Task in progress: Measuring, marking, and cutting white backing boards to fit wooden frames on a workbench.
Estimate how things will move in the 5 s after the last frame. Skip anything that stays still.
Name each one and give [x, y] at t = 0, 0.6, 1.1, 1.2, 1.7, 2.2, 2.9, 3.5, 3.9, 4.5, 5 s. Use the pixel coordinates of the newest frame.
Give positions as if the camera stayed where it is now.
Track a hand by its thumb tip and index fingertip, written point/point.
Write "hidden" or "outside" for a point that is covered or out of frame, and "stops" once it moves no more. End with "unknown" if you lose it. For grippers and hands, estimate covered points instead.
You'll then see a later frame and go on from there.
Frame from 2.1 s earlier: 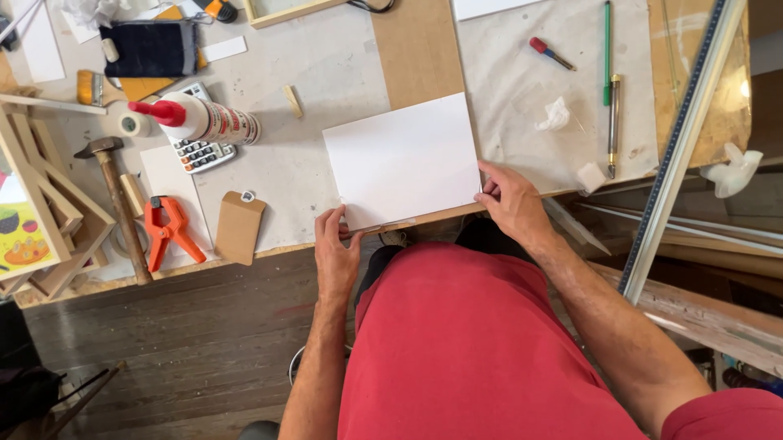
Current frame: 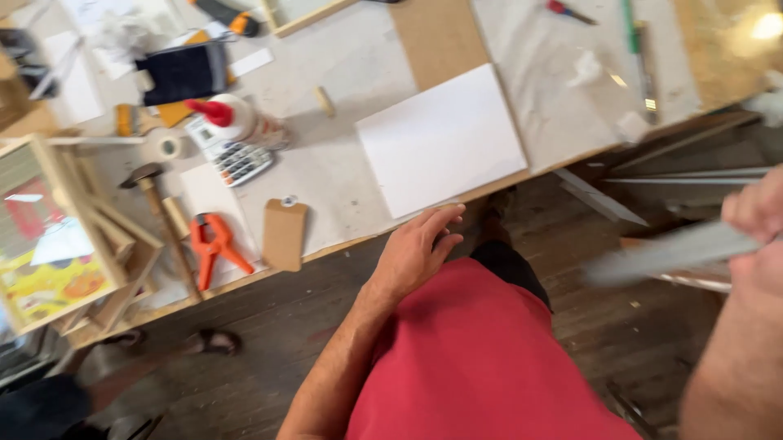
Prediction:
long metal ruler: [679, 252] [499, 185] [493, 209] [515, 191] [500, 179] [479, 144] [524, 208] [512, 197] [516, 205] stops
yellow and black utility knife: [226, 16] [226, 16] [227, 17] [224, 21] [323, 71] [434, 127] [483, 119] [597, 275] [575, 290] stops
left hand: [454, 238]/[462, 210] outside [200, 28]/outside [200, 31]/[214, 4] unknown
right hand: [757, 212]/[782, 227] [539, 306]/[557, 316] [540, 330]/[550, 350] [553, 329]/[558, 343] [544, 296]/[549, 314] [521, 247]/[526, 266] [504, 136]/[485, 106] [590, 267]/[595, 254] [570, 285]/[569, 277] stops

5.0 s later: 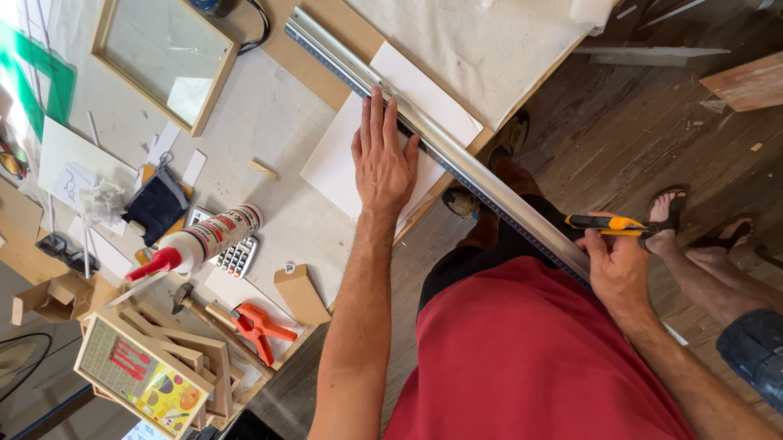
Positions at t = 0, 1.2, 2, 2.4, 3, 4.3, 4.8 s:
yellow and black utility knife: [608, 224] [605, 223] [630, 175] [574, 149] [485, 111] [428, 110] [497, 168]
left hand: [416, 134]/[392, 101] [417, 134]/[393, 101] [458, 150]/[388, 95] [463, 152]/[390, 95] [469, 160]/[387, 94] [460, 158]/[385, 93] [462, 156]/[384, 93]
right hand: [591, 226]/[590, 217] [589, 227]/[589, 215] [619, 180]/[613, 180] [566, 181]/[562, 157] [493, 138]/[500, 114] [447, 134]/[427, 108] [522, 191]/[500, 168]

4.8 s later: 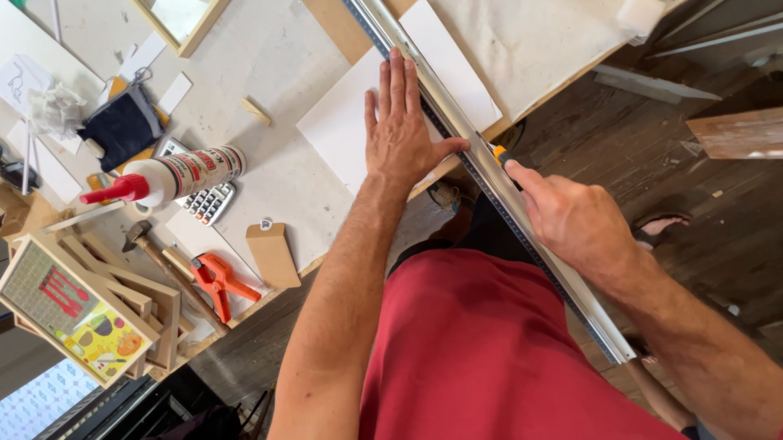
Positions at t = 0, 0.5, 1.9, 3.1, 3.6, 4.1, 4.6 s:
white backing board: [399, 108] [399, 108] [399, 108] [399, 108] [399, 108] [383, 137] [350, 121]
long metal ruler: [486, 169] [482, 176] [487, 142] hidden hidden hidden hidden
yellow and black utility knife: [509, 166] [546, 170] hidden hidden hidden outside outside
left hand: [471, 148]/[407, 63] [471, 148]/[407, 63] [470, 148]/[404, 66] [460, 222]/[422, 206] [465, 209]/[430, 202] [361, 203]/[342, 203] [296, 217]/[310, 217]
right hand: [529, 194]/[512, 167] [540, 183]/[550, 145] [597, 51]/[603, 51] unknown

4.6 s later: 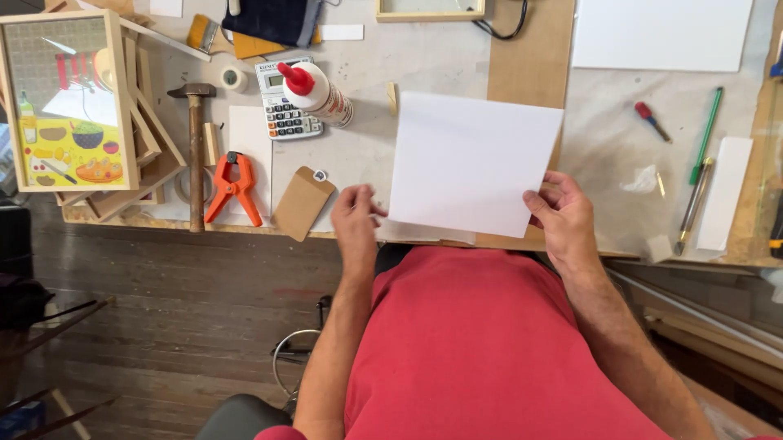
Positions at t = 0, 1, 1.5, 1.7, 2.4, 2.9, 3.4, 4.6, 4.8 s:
white backing board: [472, 165] [593, 141] [642, 85] [661, 110] [564, 183] [479, 215] [428, 178] [420, 177] [420, 176]
empty wooden frame with glass: [429, 7] outside outside [467, 10] [415, 179] [405, 182] [405, 182] [416, 176] [416, 175]
left hand: [367, 191]/[376, 199] [372, 10]/[367, 13] [404, 11]/[412, 15] [402, 86]/[409, 92] [365, 224]/[364, 221] [396, 231]/[405, 215] [360, 214]/[354, 202] [367, 225]/[361, 199] [368, 224]/[360, 194]
right hand: [527, 194]/[537, 176] [621, 195]/[632, 185] [668, 164]/[684, 153] [685, 193]/[702, 176] [616, 232]/[625, 210] [518, 148]/[522, 123] [473, 195]/[488, 163] [466, 197]/[478, 160] [467, 196]/[479, 161]

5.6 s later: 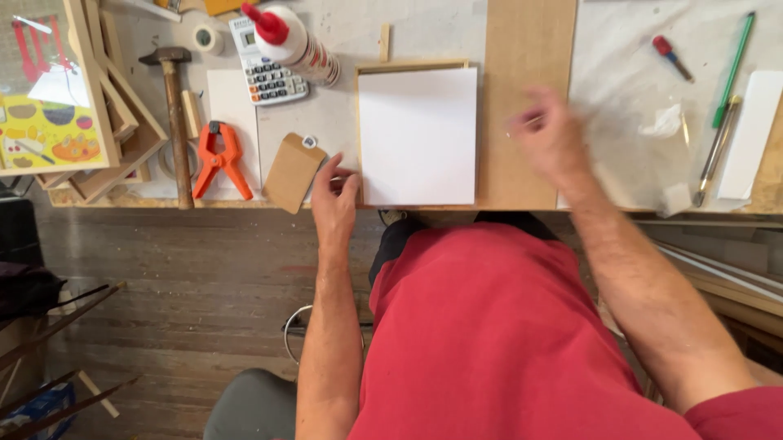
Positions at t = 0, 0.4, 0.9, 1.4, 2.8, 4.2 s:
short pen with red cap: [670, 56] [666, 54] [544, 50] [501, 54] [499, 55] [498, 138]
left hand: [353, 179]/[341, 157] [418, 149]/[396, 110] stops
right hand: [524, 117]/[531, 94] [656, 64]/[677, 60] [546, 51]/[536, 55] [485, 67]/[485, 67] [484, 71]/[482, 72] [477, 147]/[492, 139]

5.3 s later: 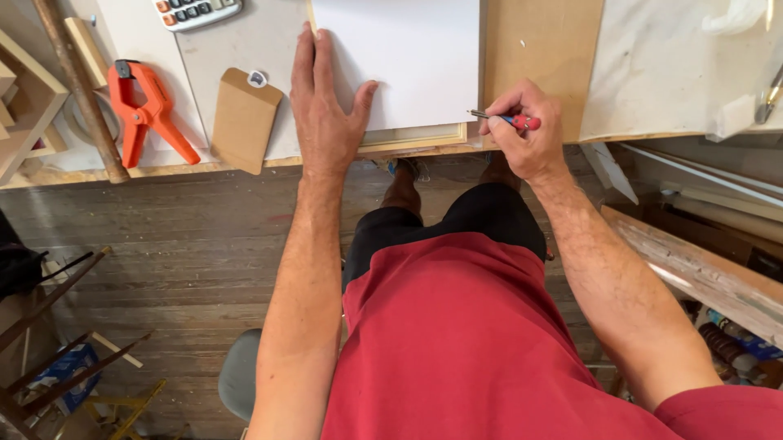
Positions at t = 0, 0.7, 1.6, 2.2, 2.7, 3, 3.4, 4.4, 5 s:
white backing board: [401, 59] [403, 66] [402, 63] [505, 46] [528, 53] [504, 47] [496, 33] [500, 42] [500, 42]
empty wooden frame with glass: [394, 68] [394, 68] [394, 68] [381, 55] [350, 79] [353, 82] [341, 61] [357, 43] [357, 43]
short pen with red cap: [508, 120] [503, 122] [537, 95] [617, 105] [627, 116] [589, 111] [585, 100] outside outside
left hand: [375, 81]/[320, 34] [374, 80]/[320, 36] [361, 80]/[321, 35] [314, 84]/[315, 51] [297, 98]/[297, 74] [303, 109]/[299, 82] [285, 90]/[283, 62] [407, 192]/[391, 180] [419, 185]/[400, 167]
right hand: [494, 117]/[492, 116] [490, 116]/[484, 121] [507, 85]/[495, 101] [576, 107]/[582, 96] [610, 114]/[613, 108] [580, 115]/[587, 90] [573, 103]/[582, 73] outside unknown

